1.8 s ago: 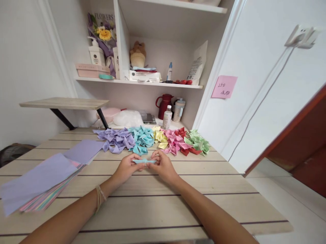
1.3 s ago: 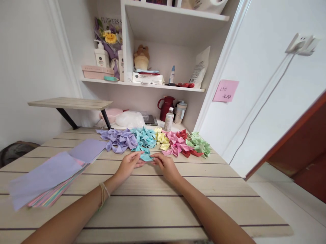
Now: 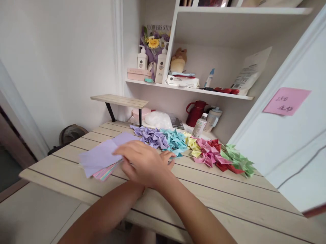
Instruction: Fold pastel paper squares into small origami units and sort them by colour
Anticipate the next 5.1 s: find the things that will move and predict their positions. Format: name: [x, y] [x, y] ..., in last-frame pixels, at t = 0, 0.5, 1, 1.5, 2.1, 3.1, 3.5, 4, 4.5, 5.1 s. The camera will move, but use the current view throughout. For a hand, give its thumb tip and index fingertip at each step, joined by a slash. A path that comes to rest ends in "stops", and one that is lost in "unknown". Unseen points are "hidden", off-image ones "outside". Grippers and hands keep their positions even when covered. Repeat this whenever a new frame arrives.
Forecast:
lavender paper square: [101, 156] [103, 158] [184, 169] [187, 157] [186, 151] [183, 153] [180, 157] [184, 147] [179, 152] [180, 153]
left hand: [173, 161]/[177, 158] [174, 163]/[178, 160] [177, 157]/[172, 144] [180, 162]/[178, 158] [178, 155]/[168, 144] [177, 154]/[173, 151] [175, 154]/[167, 147] [171, 149]/[163, 141] [179, 161]/[177, 150] [180, 162]/[180, 157]
right hand: [122, 162]/[116, 153] [123, 160]/[123, 162] [197, 159]/[196, 160] [196, 166]/[192, 156] [196, 155]/[196, 148] [194, 157]/[192, 151] [193, 159]/[193, 147] [189, 161]/[186, 150] [184, 169]/[182, 152] [187, 167]/[183, 161]

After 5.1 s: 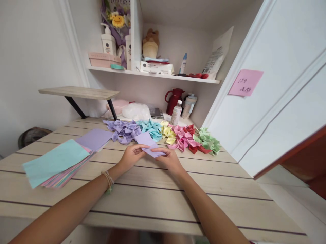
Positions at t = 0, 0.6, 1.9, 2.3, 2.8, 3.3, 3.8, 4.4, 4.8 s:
lavender paper square: [149, 144] [151, 141] [148, 147] [151, 143] [152, 147] [153, 150] [154, 152] [154, 162] [155, 163]
left hand: [148, 154]/[150, 148] [146, 148]/[141, 137] [144, 147]/[144, 140] [147, 149]/[147, 148] [148, 148]/[145, 146] [147, 150]/[146, 149] [148, 151]/[148, 151] [149, 152]/[150, 153] [150, 155]/[150, 155]
right hand: [154, 158]/[151, 152] [153, 154]/[152, 150] [154, 154]/[153, 148] [163, 145]/[162, 147] [157, 151]/[157, 145] [156, 152]/[154, 148] [157, 151]/[154, 149] [157, 158]/[154, 161] [156, 160]/[149, 156]

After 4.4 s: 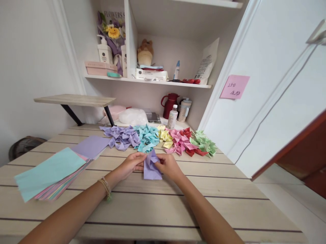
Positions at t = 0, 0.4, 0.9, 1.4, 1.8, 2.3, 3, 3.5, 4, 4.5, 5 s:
lavender paper square: [152, 167] [153, 169] [149, 169] [149, 159] [150, 159] [149, 156] [150, 154] [148, 154] [148, 157] stops
left hand: [146, 157]/[148, 158] [148, 160]/[148, 160] [148, 161]/[147, 158] [145, 156]/[144, 155] [146, 156]/[147, 156] [143, 152]/[146, 154] [146, 156]/[143, 151] [145, 154]/[146, 152] [149, 160]/[149, 153] [147, 156]/[148, 154] [146, 155]/[147, 157]
right hand: [155, 163]/[152, 166] [154, 165]/[147, 162] [152, 160]/[148, 157] [156, 159]/[153, 156] [156, 154]/[157, 155] [154, 157]/[153, 153] [155, 158]/[154, 148] [152, 159]/[149, 154] [155, 157]/[150, 155] [156, 158]/[153, 147] [154, 155]/[151, 154]

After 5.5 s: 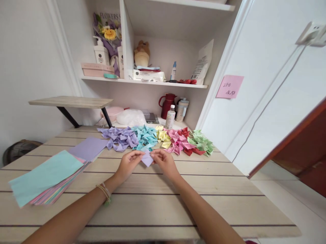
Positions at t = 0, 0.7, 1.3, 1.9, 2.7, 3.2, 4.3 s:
lavender paper square: [147, 159] [146, 158] [148, 159] [148, 164] [148, 168] stops
left hand: [143, 157]/[144, 155] [146, 159]/[146, 157] [146, 161]/[146, 157] [146, 162]/[149, 162] [148, 164]/[149, 164] stops
right hand: [151, 156]/[150, 154] [150, 159]/[146, 161] [152, 161]/[147, 156] [150, 160]/[151, 153] [146, 167]/[146, 157] stops

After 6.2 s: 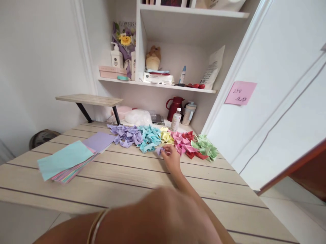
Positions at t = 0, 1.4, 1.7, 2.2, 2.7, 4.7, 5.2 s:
lavender paper square: [160, 151] [153, 158] [152, 159] [151, 159] [151, 162] hidden hidden
light blue paper square: [65, 159] [65, 159] [65, 159] [65, 159] [65, 159] [58, 162] [71, 157]
left hand: [185, 238]/[187, 221] [154, 152]/[155, 153] [153, 152]/[154, 153] [152, 152]/[152, 153] [154, 152]/[153, 154] [149, 148]/[149, 149] [150, 149]/[149, 149]
right hand: [163, 151]/[164, 149] [154, 156]/[156, 152] [153, 158]/[153, 158] [152, 159]/[152, 155] [151, 161]/[150, 157] [82, 162]/[76, 158] [94, 155]/[94, 158]

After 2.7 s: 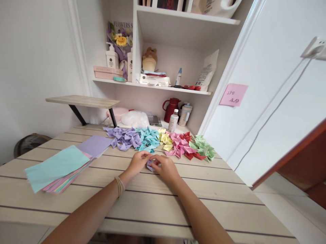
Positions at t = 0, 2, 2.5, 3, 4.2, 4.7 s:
light blue paper square: [57, 167] [45, 169] [61, 163] [156, 151] [153, 146] [154, 148]
left hand: [154, 155]/[153, 158] [148, 151]/[148, 152] [149, 152]/[148, 151] [157, 160]/[148, 139] [157, 159]/[156, 151] [155, 155]/[145, 143]
right hand: [151, 165]/[150, 160] [77, 169]/[70, 165] [90, 160]/[91, 164] [167, 154]/[168, 150] [160, 153]/[160, 156] [161, 151]/[162, 148]

